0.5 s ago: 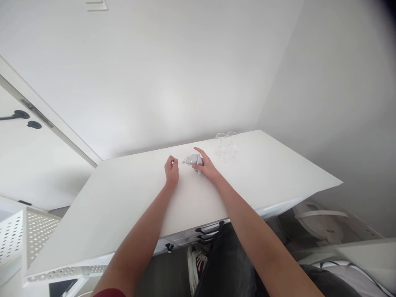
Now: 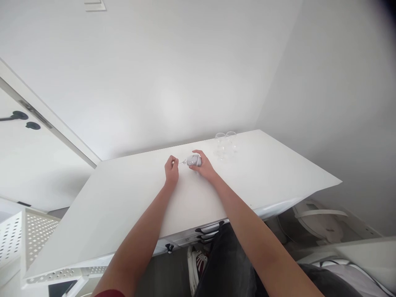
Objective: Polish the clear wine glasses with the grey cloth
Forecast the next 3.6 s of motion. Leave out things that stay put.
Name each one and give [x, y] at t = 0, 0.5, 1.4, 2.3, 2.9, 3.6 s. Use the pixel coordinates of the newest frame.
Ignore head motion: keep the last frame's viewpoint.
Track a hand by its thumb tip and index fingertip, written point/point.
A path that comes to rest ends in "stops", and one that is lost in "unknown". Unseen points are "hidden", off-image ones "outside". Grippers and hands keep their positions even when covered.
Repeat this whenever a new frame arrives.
grey cloth: [195, 160] [196, 159] [202, 156] [198, 158] [194, 160] [197, 156]
right hand: [190, 167]/[192, 153] [194, 167]/[194, 155] [208, 150]/[209, 151] [198, 166]/[194, 156] [195, 161]/[193, 159] [208, 148]/[192, 152]

